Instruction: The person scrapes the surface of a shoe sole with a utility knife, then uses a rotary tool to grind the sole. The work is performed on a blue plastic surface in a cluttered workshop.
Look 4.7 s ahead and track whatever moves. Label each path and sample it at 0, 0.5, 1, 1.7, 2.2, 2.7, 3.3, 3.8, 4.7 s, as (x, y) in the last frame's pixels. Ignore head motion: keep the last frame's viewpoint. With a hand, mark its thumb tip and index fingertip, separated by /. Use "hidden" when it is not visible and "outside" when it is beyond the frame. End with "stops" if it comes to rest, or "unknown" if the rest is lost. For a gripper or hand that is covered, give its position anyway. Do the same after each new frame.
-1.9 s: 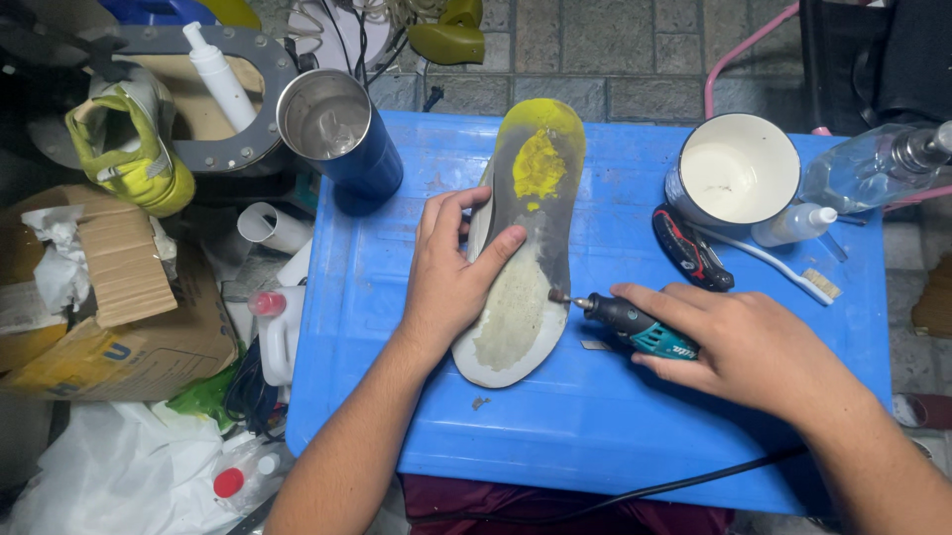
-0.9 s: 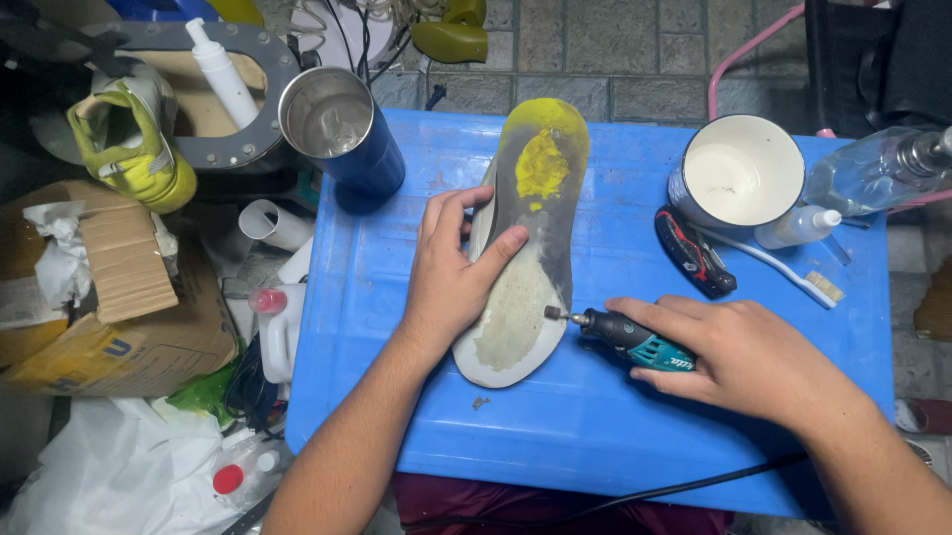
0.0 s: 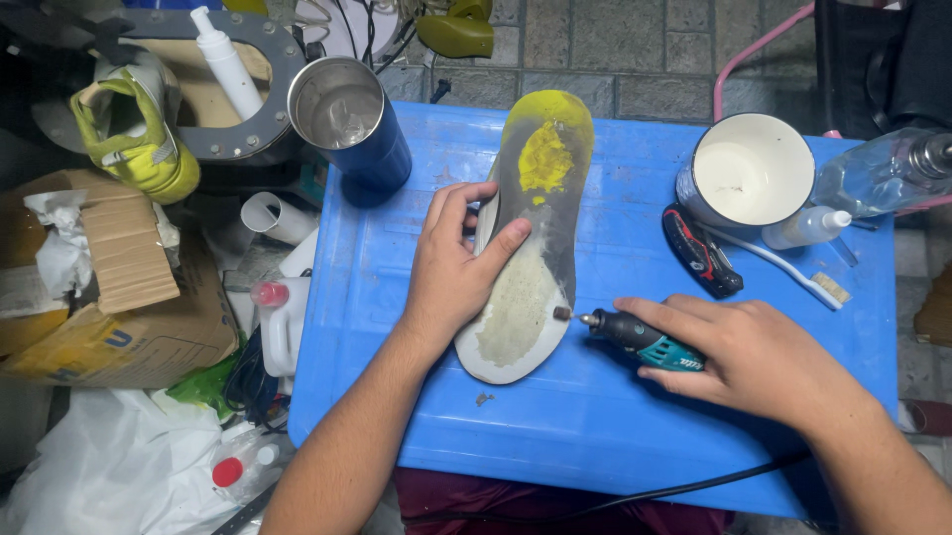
teal and black rotary tool: (659, 346) (664, 338) (663, 355) (665, 345) (659, 349) (661, 336) (653, 338) (660, 325) (650, 339)
right hand: (641, 384)/(606, 300) (643, 377)/(616, 292) (648, 387)/(613, 305) (647, 389)/(613, 310) (640, 378)/(614, 295) (639, 369)/(613, 284) (634, 370)/(608, 286) (634, 363)/(612, 278) (630, 373)/(605, 289)

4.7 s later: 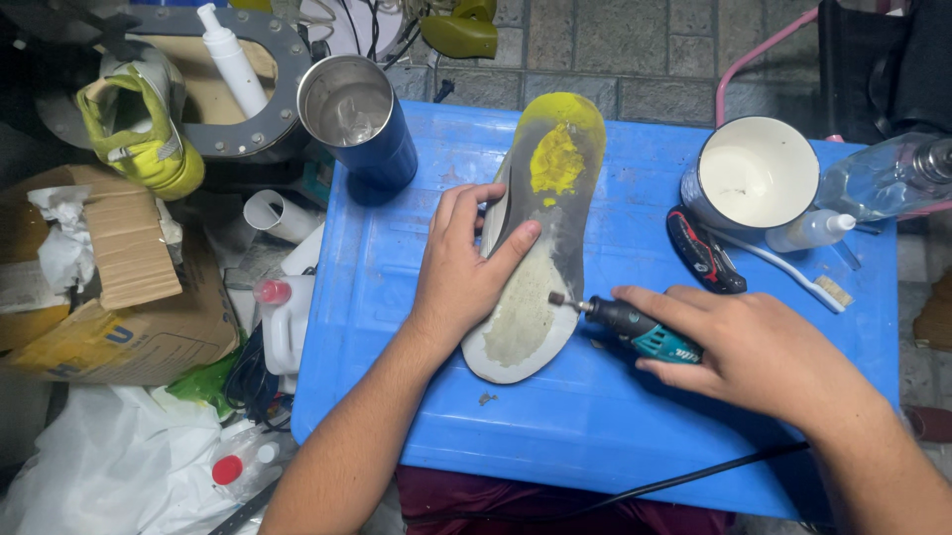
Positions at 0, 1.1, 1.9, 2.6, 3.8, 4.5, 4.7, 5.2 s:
teal and black rotary tool: (657, 339) (664, 328) (660, 335) (659, 332) (648, 369) (652, 367) (644, 376) (641, 382)
right hand: (638, 373)/(612, 289) (647, 359)/(625, 274) (644, 364)/(621, 277) (641, 360)/(618, 276) (634, 396)/(611, 312) (629, 397)/(613, 311) (628, 401)/(609, 315) (626, 403)/(607, 318)

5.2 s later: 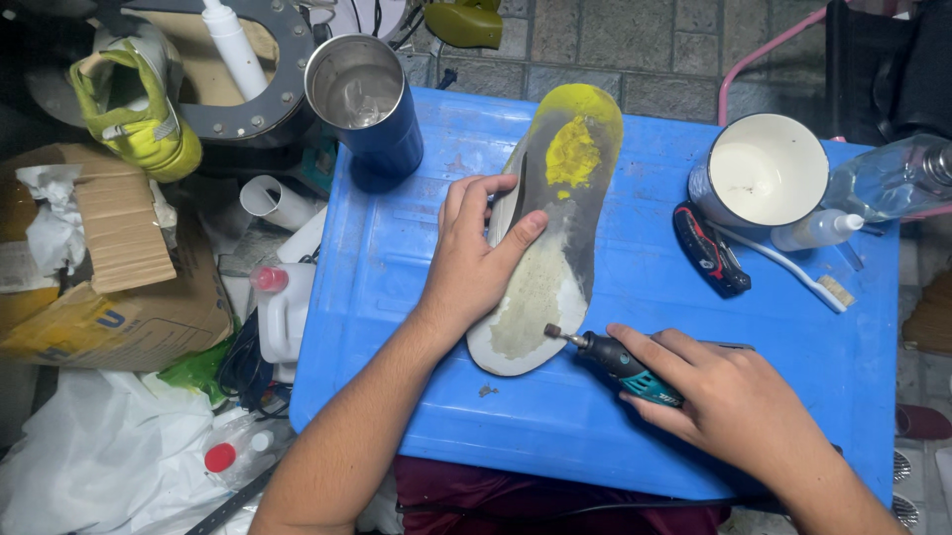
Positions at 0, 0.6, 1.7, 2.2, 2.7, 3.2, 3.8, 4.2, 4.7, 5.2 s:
grey and yellow shoe sole: (546, 232) (544, 231) (545, 232) (544, 232) (546, 230) (544, 231) (543, 232) (546, 229) (558, 229) (564, 218)
teal and black rotary tool: (646, 379) (644, 377) (639, 378) (639, 371) (647, 360) (632, 385) (627, 391) (643, 388) (726, 373) (781, 368)
left hand: (541, 220)/(512, 179) (541, 219)/(511, 178) (541, 220)/(511, 179) (539, 220)/(510, 179) (540, 221)/(510, 180) (541, 220)/(509, 179) (538, 220)/(509, 179) (541, 219)/(507, 168) (557, 262)/(630, 246) (560, 225)/(617, 193)
right hand: (630, 400)/(612, 314) (633, 400)/(611, 317) (626, 400)/(610, 316) (621, 396)/(607, 312) (625, 393)/(612, 307) (621, 404)/(599, 320) (621, 411)/(596, 328) (620, 416)/(606, 334) (724, 405)/(681, 331) (751, 405)/(733, 323)

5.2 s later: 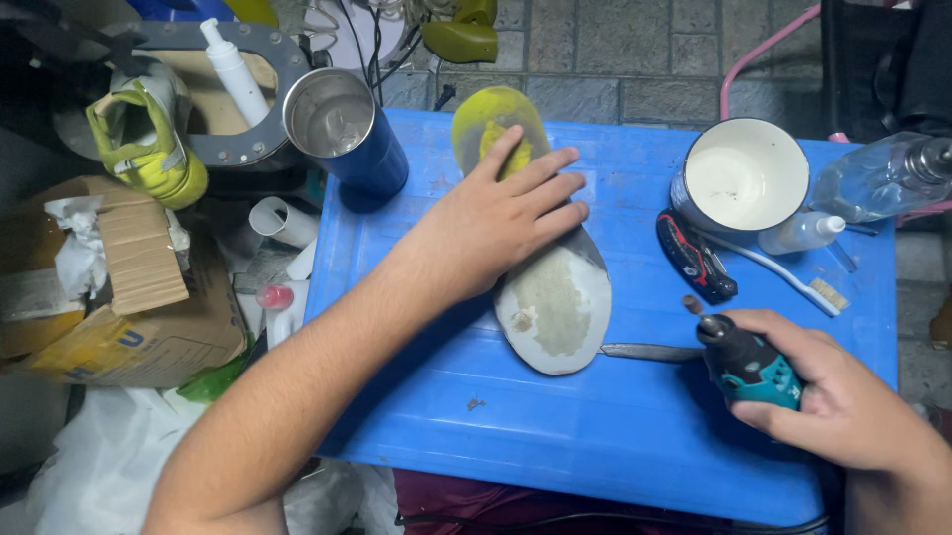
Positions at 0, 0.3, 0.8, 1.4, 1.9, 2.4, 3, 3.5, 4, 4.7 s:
grey and yellow shoe sole: (531, 232) (520, 236) stops
teal and black rotary tool: (756, 377) (710, 362) (669, 348) (665, 351) (667, 347) (665, 356) (686, 393) (666, 357) (662, 361) (664, 352)
slim silver utility knife: (663, 352) (663, 352) hidden hidden hidden hidden (635, 328) (633, 298) stops
left hand: (528, 238)/(580, 205) (509, 281)/(578, 224) (568, 252)/(577, 239) stops
right hand: (726, 415)/(708, 331) (675, 387)/(675, 321) (649, 372)/(632, 307) (653, 374)/(629, 309) (656, 371)/(631, 307) (652, 380)/(625, 317) (674, 415)/(635, 349) (644, 383)/(627, 315) stops

